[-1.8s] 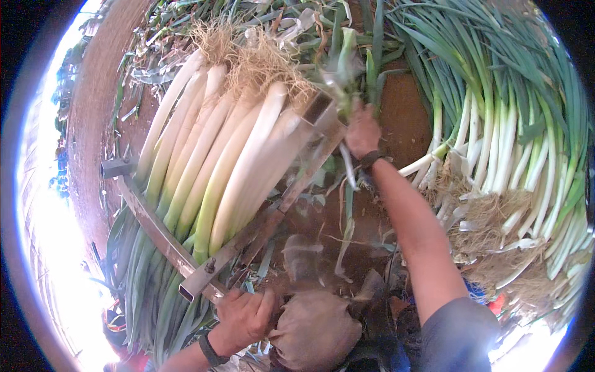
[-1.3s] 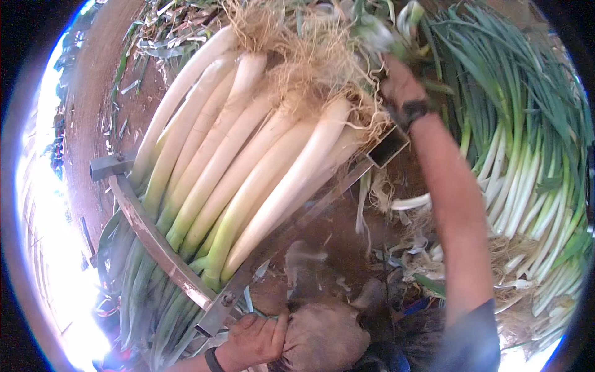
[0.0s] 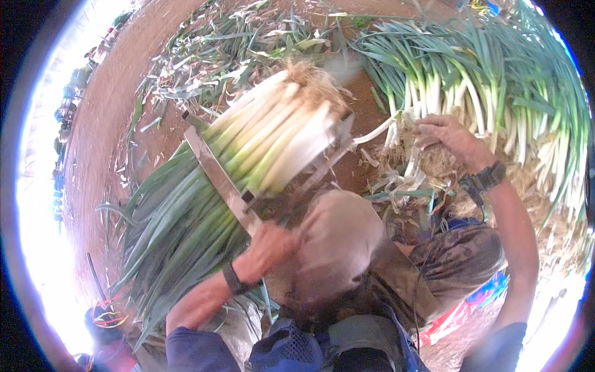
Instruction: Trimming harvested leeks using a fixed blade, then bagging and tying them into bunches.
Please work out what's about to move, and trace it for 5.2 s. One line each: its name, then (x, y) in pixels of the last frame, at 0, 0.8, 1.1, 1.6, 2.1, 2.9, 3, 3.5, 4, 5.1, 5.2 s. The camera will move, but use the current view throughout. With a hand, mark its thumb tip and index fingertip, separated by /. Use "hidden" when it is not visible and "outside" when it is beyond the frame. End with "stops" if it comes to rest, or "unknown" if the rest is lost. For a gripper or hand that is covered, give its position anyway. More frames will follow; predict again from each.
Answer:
metal end plate with prongs: (338, 138) (368, 132) (378, 80) (427, 67) (426, 71) stops
red plastic bag: hidden hidden hidden hidden hidden (439, 321) (439, 321) (430, 315) (451, 325) (464, 330) (465, 331)
left hand: (289, 243)/(294, 236) (295, 276)/(297, 255) (285, 269)/(292, 254) (290, 256)/(293, 245) (289, 240)/(281, 241) (245, 206)/(240, 178) (242, 209)/(235, 177) (237, 211)/(237, 186) (423, 278)/(436, 258) (447, 308)/(458, 301) (455, 306)/(455, 303)
right hand: (422, 126)/(417, 128) (353, 122)/(346, 126) (398, 96)/(387, 97) (443, 84)/(433, 87) (505, 35)/(489, 25) (452, 307)/(450, 306) (441, 309)/(441, 308) (431, 318)/(436, 317) (478, 315)/(474, 312) (485, 311)/(480, 309) (485, 310)/(480, 308)

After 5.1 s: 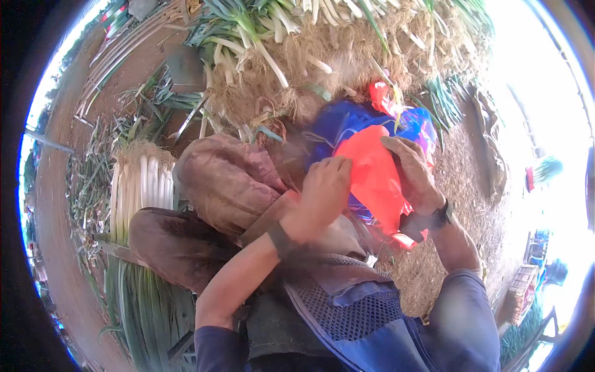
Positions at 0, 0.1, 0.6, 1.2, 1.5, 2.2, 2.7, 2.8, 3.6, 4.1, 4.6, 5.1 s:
red plastic bag: (374, 177) (376, 176) (314, 137) (299, 135) (301, 150) (334, 140) (295, 165) (295, 165) (249, 141) (242, 122) (211, 123) (146, 120)
left hand: (345, 180)/(349, 165) (347, 171)/(347, 169) (304, 136)/(293, 137) (309, 160)/(309, 166) (315, 173)/(317, 180) (287, 167)/(281, 170) (273, 144)/(267, 137) (272, 148)/(264, 138) (271, 174)/(274, 131) (200, 121)/(198, 127) (187, 140)/(177, 144) (111, 155)/(104, 144)
right hand: (386, 141)/(381, 145) (386, 140)/(381, 145) (351, 185)/(350, 169) (303, 190)/(303, 157) (313, 161)/(314, 168) (374, 99)/(369, 101) (329, 145)/(341, 148) (329, 144)/(339, 149) (293, 149)/(292, 148) (304, 89)/(293, 77) (270, 100)/(261, 64) (220, 60)/(212, 65)

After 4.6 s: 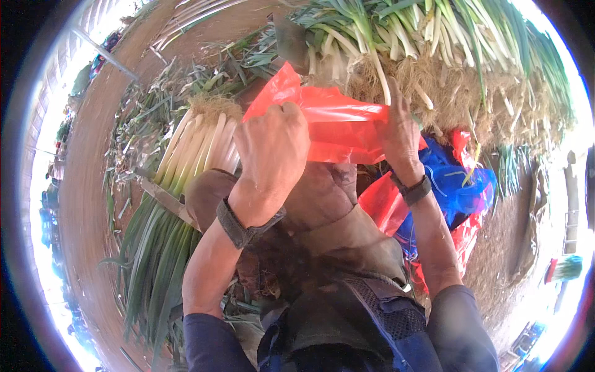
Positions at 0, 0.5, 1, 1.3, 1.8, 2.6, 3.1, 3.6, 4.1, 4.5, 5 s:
red plastic bag: (335, 121) (271, 83) (184, 65) (201, 76) (217, 109) (224, 130) (223, 116) (202, 115) (211, 125) (217, 128) (221, 124)
left hand: (295, 124)/(284, 123) (203, 103)/(198, 89) (131, 103)/(128, 97) (152, 103)/(151, 97) (183, 104)/(186, 110) (175, 144)/(180, 144) (186, 118)/(185, 118) (176, 118)/(177, 113) (174, 134)/(178, 128) (167, 154)/(169, 154) (189, 118)/(188, 111)
right hand: (380, 116)/(386, 80) (345, 56)/(334, 57) (242, 7)/(238, 7) (250, 60)/(250, 50) (251, 106)/(245, 107) (248, 148)/(244, 144) (250, 121)/(245, 127) (229, 126)/(235, 122) (241, 136)/(234, 128) (237, 170)/(231, 163) (232, 141)/(228, 130)

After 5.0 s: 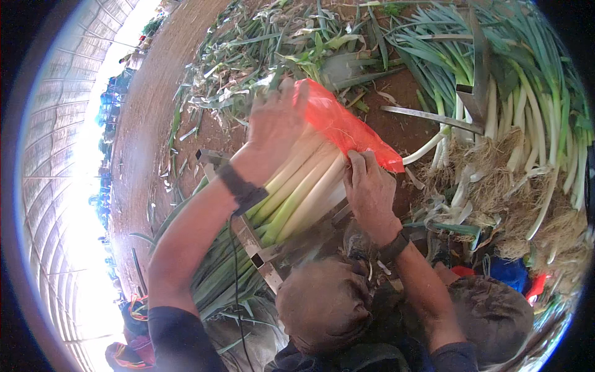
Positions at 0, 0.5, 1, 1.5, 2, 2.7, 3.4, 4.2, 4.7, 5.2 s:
red plastic bag: (342, 128) (335, 126) (371, 163) (363, 151) (347, 123) (345, 122) (336, 121) (329, 116) stops
blue mesh bag: hidden hidden hidden hidden (498, 315) hidden (534, 334) stops
blue mesh bag with red rim: hidden hidden hidden hidden hidden hidden (477, 306) (539, 339) hidden (494, 359)
left hand: (297, 106)/(298, 94) (274, 148)/(279, 138) (388, 222)/(415, 187) (394, 231)/(416, 202) (380, 241)/(405, 227) (388, 266)/(425, 251) (361, 269)/(399, 255) outside/(469, 363) outside outside/(468, 367)
right hand: (350, 170)/(352, 155) (333, 203)/(337, 187) outside (462, 341)/(458, 341) (466, 308)/(469, 306) unknown

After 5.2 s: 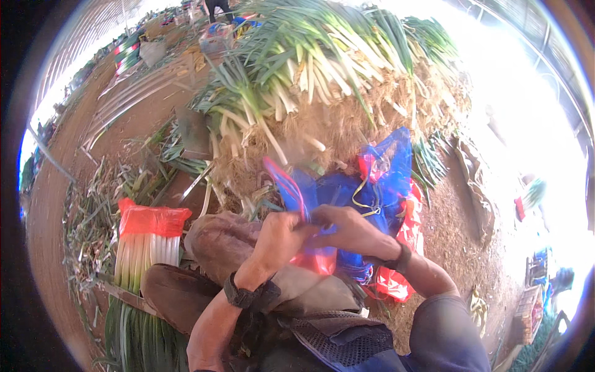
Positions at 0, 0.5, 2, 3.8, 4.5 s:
blue mesh bag with red rim: (302, 200) (302, 219) (305, 216) (173, 208) (140, 129)
left hand: (313, 228)/(310, 229) (290, 220)/(285, 219) (288, 211)/(283, 212) (93, 218)/(96, 215) (81, 149)/(79, 147)
right hand: (314, 236)/(314, 218) (327, 229)/(328, 231) (327, 209)/(327, 177) (215, 148)/(234, 163) unknown

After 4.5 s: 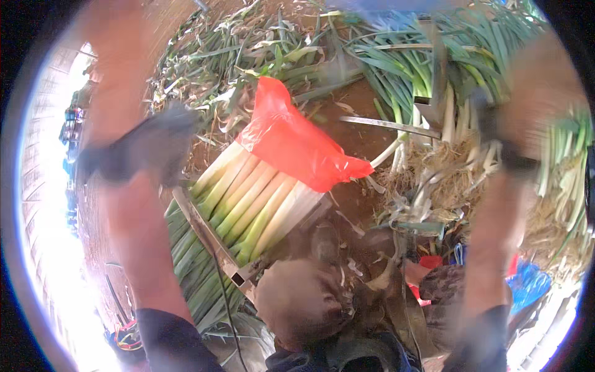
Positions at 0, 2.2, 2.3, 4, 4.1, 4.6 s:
blue mesh bag with red rim: (390, 9) (284, 180) (285, 180) (274, 186) (278, 185) (283, 177)
left hand: outside (219, 138)/(216, 140) (232, 133)/(230, 136) (216, 152)/(220, 150) (221, 151)/(224, 150) (231, 191)/(236, 189)

